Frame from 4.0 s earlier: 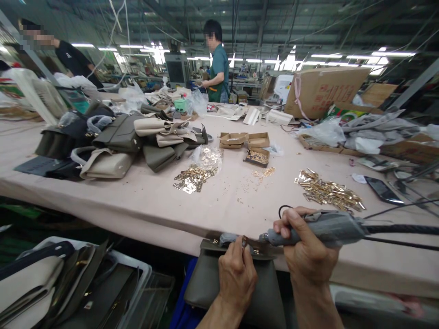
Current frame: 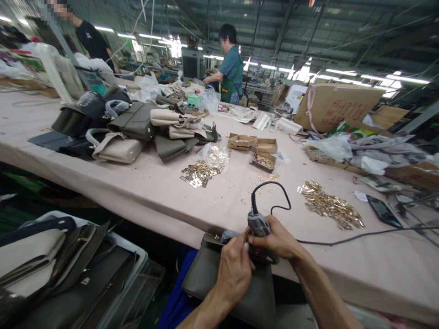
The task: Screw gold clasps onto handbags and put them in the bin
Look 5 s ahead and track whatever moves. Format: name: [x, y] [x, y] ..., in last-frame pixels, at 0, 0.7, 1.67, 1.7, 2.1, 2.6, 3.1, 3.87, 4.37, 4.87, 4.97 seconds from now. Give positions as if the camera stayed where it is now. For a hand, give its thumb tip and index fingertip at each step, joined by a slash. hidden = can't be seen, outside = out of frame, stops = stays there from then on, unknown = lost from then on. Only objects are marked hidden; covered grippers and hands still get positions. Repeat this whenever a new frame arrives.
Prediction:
grey electric screwdriver: [259, 227] [256, 230] [310, 225] [311, 227] [291, 228] [286, 226] [286, 226] [286, 225] [322, 213] [295, 193] [289, 191]
olive green handbag: [230, 277] [231, 278] [231, 279] [232, 279] [232, 281] [231, 281] [232, 280] [231, 282] [229, 268] [234, 255] [235, 253]
left hand: [246, 242]/[252, 231] [247, 237]/[251, 247] [244, 236]/[248, 250] [244, 237]/[248, 251] [244, 239]/[249, 253] [243, 239]/[248, 253] [244, 240]/[248, 254] [246, 242]/[249, 255] [244, 245]/[247, 233] [249, 240]/[250, 244] [249, 239]/[250, 246]
right hand: [249, 241]/[249, 238] [249, 242]/[248, 242] [281, 215]/[284, 210] [285, 214]/[287, 209] [268, 215]/[272, 210] [265, 215]/[269, 210] [262, 214]/[266, 209] [262, 223]/[263, 221] [317, 198]/[317, 200] [294, 182]/[297, 185] [288, 180]/[291, 184]

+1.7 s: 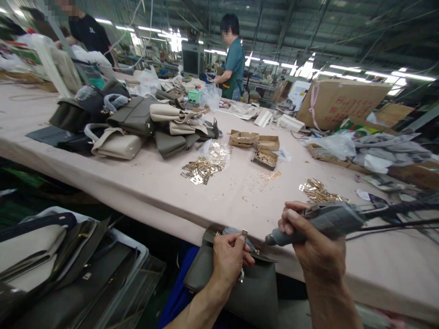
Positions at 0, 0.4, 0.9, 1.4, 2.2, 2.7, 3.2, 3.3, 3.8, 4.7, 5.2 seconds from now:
grey electric screwdriver: [317, 226] [295, 227] [290, 225] [290, 225] [291, 223] [327, 212] [297, 191] [292, 189] [274, 187] stops
olive green handbag: [233, 277] [233, 278] [232, 279] [233, 277] [233, 279] [230, 265] [236, 252] [236, 251] stops
left hand: [246, 234]/[250, 248] [246, 237]/[250, 250] [245, 237]/[250, 250] [245, 237]/[250, 252] [248, 240]/[251, 253] [246, 242]/[249, 231] [251, 238]/[252, 242] [251, 236]/[252, 244] [250, 235]/[250, 241] stops
right hand: [290, 212]/[292, 207] [272, 214]/[276, 208] [268, 213]/[272, 208] [266, 213]/[269, 207] [266, 222]/[267, 219] [323, 196]/[323, 198] [297, 179]/[300, 183] [291, 178]/[294, 182] [276, 174]/[278, 180] stops

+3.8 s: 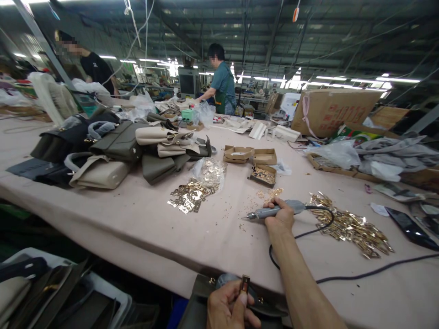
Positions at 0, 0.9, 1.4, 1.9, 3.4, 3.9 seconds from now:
grey electric screwdriver: [276, 211] [275, 211] [276, 212] [278, 214] [299, 277] [299, 277]
olive green handbag: [230, 307] [229, 306] [230, 309] [230, 311] outside outside
left hand: [250, 289]/[251, 294] [249, 288]/[250, 292] [248, 288]/[250, 291] [250, 288]/[251, 291] [248, 290]/[251, 283] [252, 293]/[251, 285]
right hand: [275, 195]/[280, 202] [276, 194]/[278, 204] [275, 197]/[279, 204] [278, 199]/[283, 206] [290, 251]/[296, 255] [291, 251]/[296, 255]

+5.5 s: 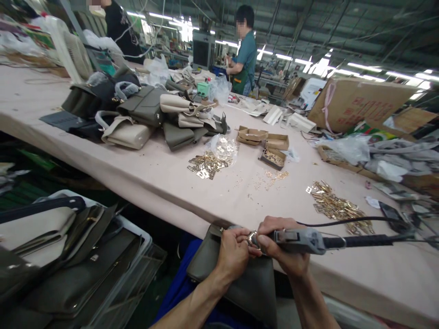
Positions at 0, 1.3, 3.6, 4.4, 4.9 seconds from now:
olive green handbag: [235, 274] [240, 274] outside outside outside
left hand: [252, 244]/[258, 238] [261, 244]/[256, 242] outside outside outside

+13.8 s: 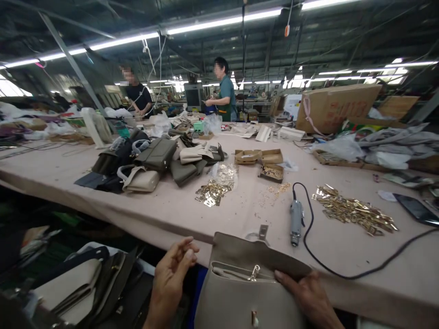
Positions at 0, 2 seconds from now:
right hand: [278, 270]/[277, 266] [324, 273]/[315, 255]

